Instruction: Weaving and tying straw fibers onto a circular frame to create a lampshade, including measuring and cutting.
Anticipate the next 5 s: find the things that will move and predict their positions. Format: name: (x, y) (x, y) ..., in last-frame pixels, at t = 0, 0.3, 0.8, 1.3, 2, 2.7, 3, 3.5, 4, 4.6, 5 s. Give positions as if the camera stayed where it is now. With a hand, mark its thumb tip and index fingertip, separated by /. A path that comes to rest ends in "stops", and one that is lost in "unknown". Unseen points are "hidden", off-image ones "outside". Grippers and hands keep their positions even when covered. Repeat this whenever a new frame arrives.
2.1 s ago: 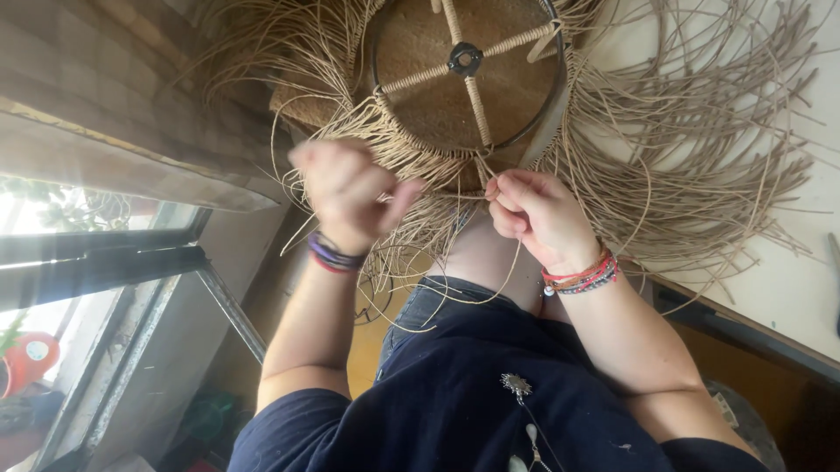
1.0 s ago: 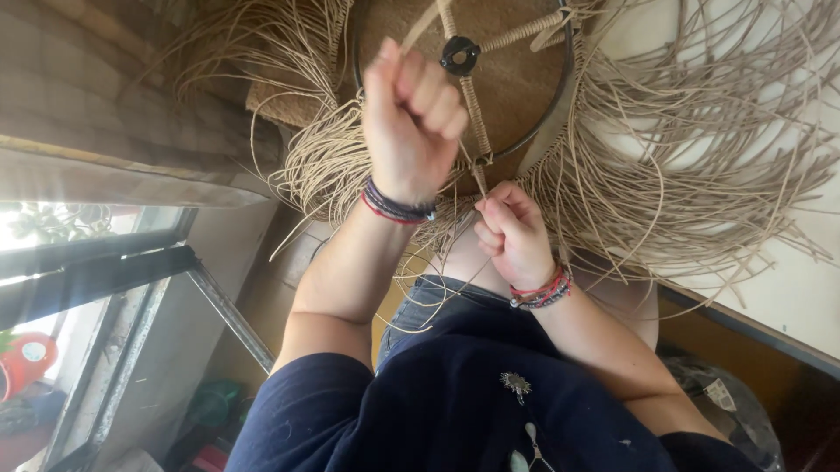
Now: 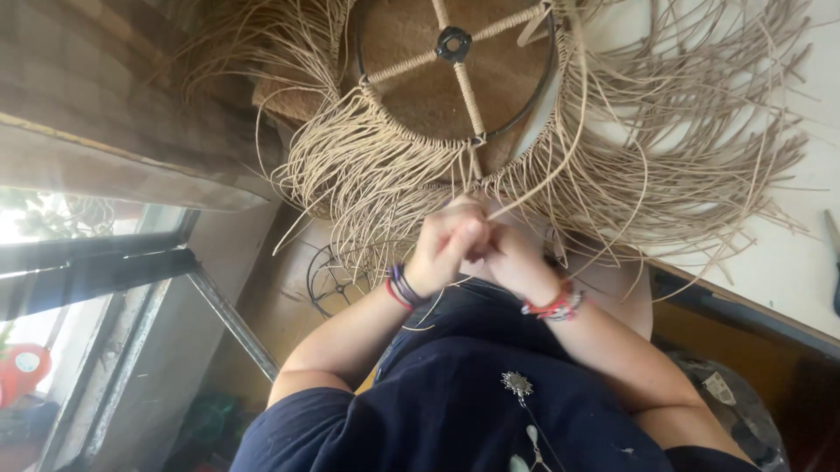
tan straw strand: (505, 210) (505, 237) (331, 190) hidden hidden hidden hidden hidden hidden hidden hidden
tan straw strand: hidden hidden hidden hidden hidden hidden hidden (586, 168) (619, 182) (646, 245) (675, 255)
left hand: (475, 221)/(475, 257) (462, 215)/(431, 233) (347, 236)/(343, 219) (485, 138)/(465, 135) (473, 146)/(461, 129) (511, 207)/(527, 184) (571, 151)/(545, 140) (579, 130)/(580, 153) (560, 100)/(580, 85) (652, 204)/(661, 213) (669, 280)/(674, 293)
right hand: (479, 236)/(471, 252) (487, 132)/(465, 109) (467, 138)/(452, 99) (490, 149)/(457, 101) (495, 121)/(456, 106) (540, 192)/(538, 148) (624, 251)/(624, 254) (604, 286)/(617, 230) (739, 253)/(710, 250) (645, 293)/(627, 307) (723, 224)/(673, 196)

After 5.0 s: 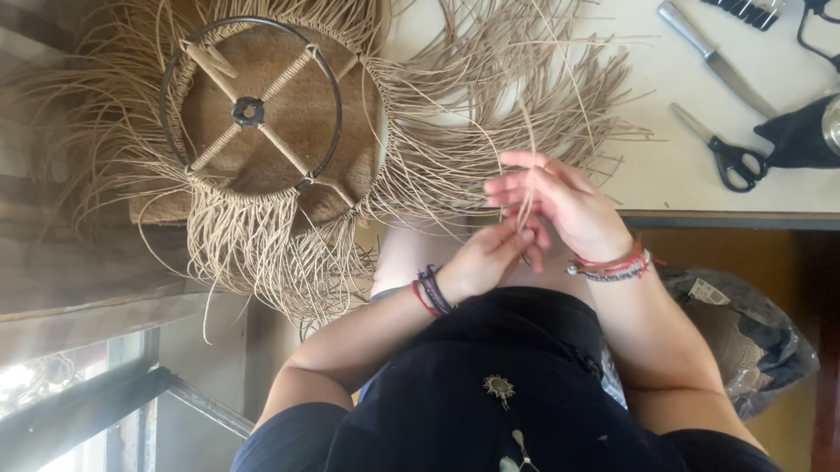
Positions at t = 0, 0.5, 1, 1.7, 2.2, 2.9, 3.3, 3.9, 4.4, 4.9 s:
tan straw strand: (526, 207) (546, 234) (571, 267) (497, 237) (505, 227) (512, 253) (510, 248) (477, 244) (483, 233) (471, 235)
left hand: (539, 230)/(551, 239) (536, 262)/(537, 283) (473, 188)/(502, 212) (494, 207)/(534, 200) (471, 185)/(492, 211) (381, 267)/(393, 265) (477, 262)/(481, 267) (384, 226)/(382, 236) (398, 226)/(407, 227) (394, 249)/(418, 250)
right hand: (533, 169)/(500, 158) (561, 164)/(524, 186) (556, 201)/(520, 195) (496, 276)/(493, 299) (540, 242)/(531, 247) (609, 275)/(601, 271) (531, 256)/(534, 255) (553, 225)/(516, 203) (561, 246)/(571, 255) (542, 222)/(542, 219)

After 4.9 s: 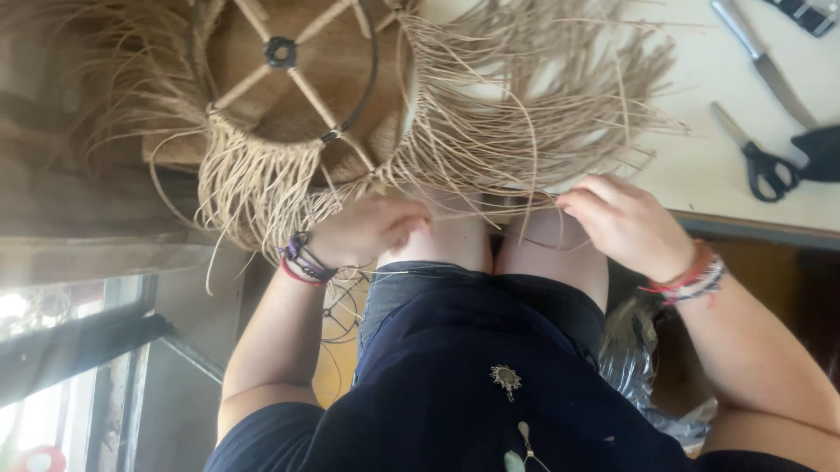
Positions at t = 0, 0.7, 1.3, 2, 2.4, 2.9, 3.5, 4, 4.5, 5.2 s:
tan straw strand: (492, 211) (330, 140) (342, 166) (330, 157) (322, 158) (330, 177) (318, 141) (326, 138) (303, 206) (314, 194)
left hand: (413, 216)/(436, 221) (360, 180)/(334, 145) (363, 221)/(364, 228) (246, 159)/(246, 100) (211, 186)/(186, 210) (301, 196)/(312, 159) (175, 56)/(222, 113) (166, 49)/(216, 98) (319, 221)/(351, 242) (294, 236)/(296, 253)
right hand: (565, 206)/(566, 203) (321, 117)/(318, 118) (365, 188)/(345, 182) (356, 166)/(355, 181) (352, 163)/(352, 180) (351, 162)/(352, 176) (368, 175)/(373, 183) (371, 177)/(378, 190) (394, 212)/(388, 207) (319, 157)/(315, 121)

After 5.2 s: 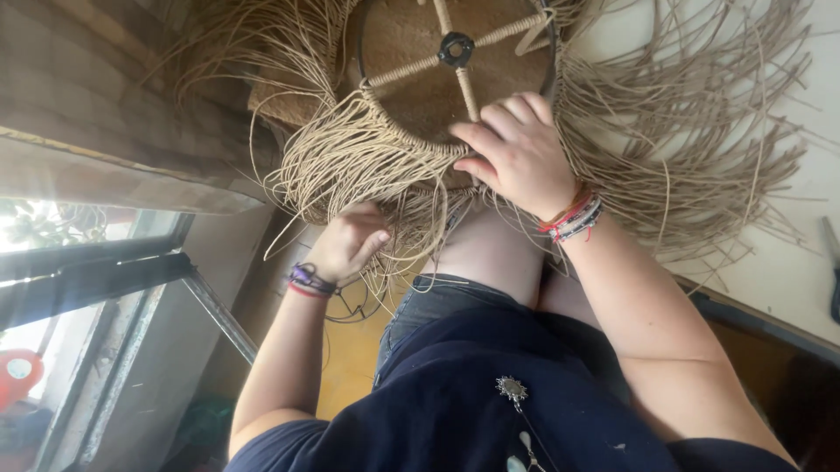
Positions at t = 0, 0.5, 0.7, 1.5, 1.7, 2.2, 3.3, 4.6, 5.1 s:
tan straw strand: hidden hidden hidden (588, 270) (604, 290) (630, 301) (704, 381) (687, 287) (676, 279)
left hand: (385, 234)/(374, 248) (433, 245)/(423, 244) (555, 242)/(559, 233) (533, 199)/(547, 205) (572, 234)/(582, 232) (612, 263)/(627, 279) (641, 289)/(644, 311) (710, 263)/(734, 259) (685, 236)/(702, 240)
right hand: (449, 169)/(454, 131) (605, 246)/(616, 230) (608, 242)/(615, 232) (635, 322)/(628, 269) (619, 322)/(606, 309) (702, 306)/(670, 307) (761, 296)/(740, 330) (699, 306)/(675, 312) (692, 313)/(683, 302)

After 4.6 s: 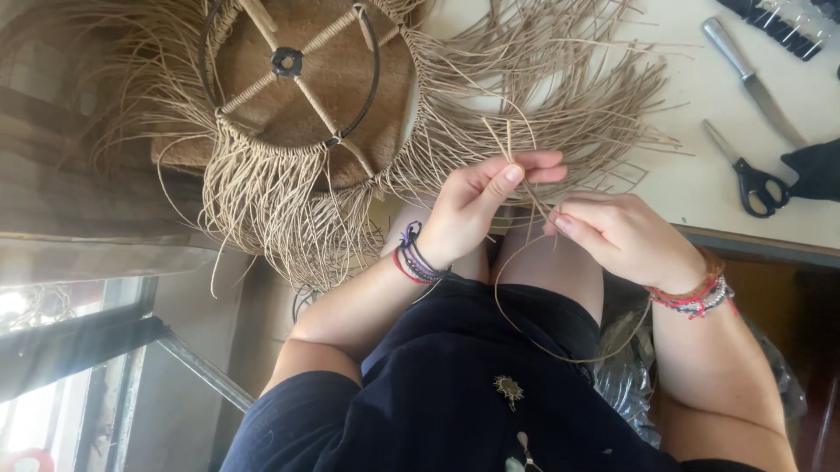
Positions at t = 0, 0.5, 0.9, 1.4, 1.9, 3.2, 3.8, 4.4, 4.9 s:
tan straw strand: (535, 203) (527, 199) (558, 232) (510, 235) (528, 214) (526, 218) (300, 101) (356, 176) (342, 156)
left hand: (520, 170)/(553, 163) (502, 154)/(531, 156) (556, 263)/(552, 220) (385, 247)/(400, 253) (479, 215)/(481, 216) (440, 244)/(469, 229) (372, 185)/(337, 149) (381, 211)/(379, 219) (327, 130)/(331, 139)
right hand: (560, 220)/(553, 234) (559, 229)/(552, 222) (562, 227)/(556, 228) (607, 243)/(600, 250) (582, 223)/(569, 215) (613, 221)/(592, 212) (326, 98)/(314, 103) (360, 174)/(345, 155) (366, 154)/(348, 144)

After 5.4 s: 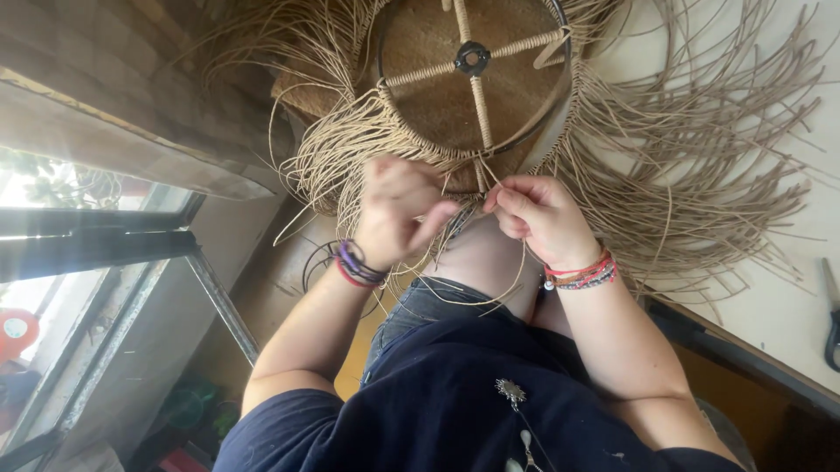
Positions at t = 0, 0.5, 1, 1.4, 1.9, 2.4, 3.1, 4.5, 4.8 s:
tan straw strand: (486, 176) (487, 184) (480, 183) (476, 149) (478, 184) (463, 195) (432, 221) hidden hidden
left hand: (455, 212)/(440, 215) (468, 272)/(457, 252) (432, 100)/(438, 156) (399, 26)/(407, 88) (420, 186)/(438, 225) (457, 253)/(450, 256) (420, 250)/(395, 253) (712, 448)/(698, 433) (713, 452)/(701, 436)
right hand: (497, 193)/(489, 205) (497, 187)/(483, 193) (494, 192)/(497, 203) (490, 204)/(502, 206) (484, 203)/(466, 197) (480, 155)/(468, 139) (474, 159)/(462, 128) (656, 443)/(695, 434) (602, 444)/(634, 450)

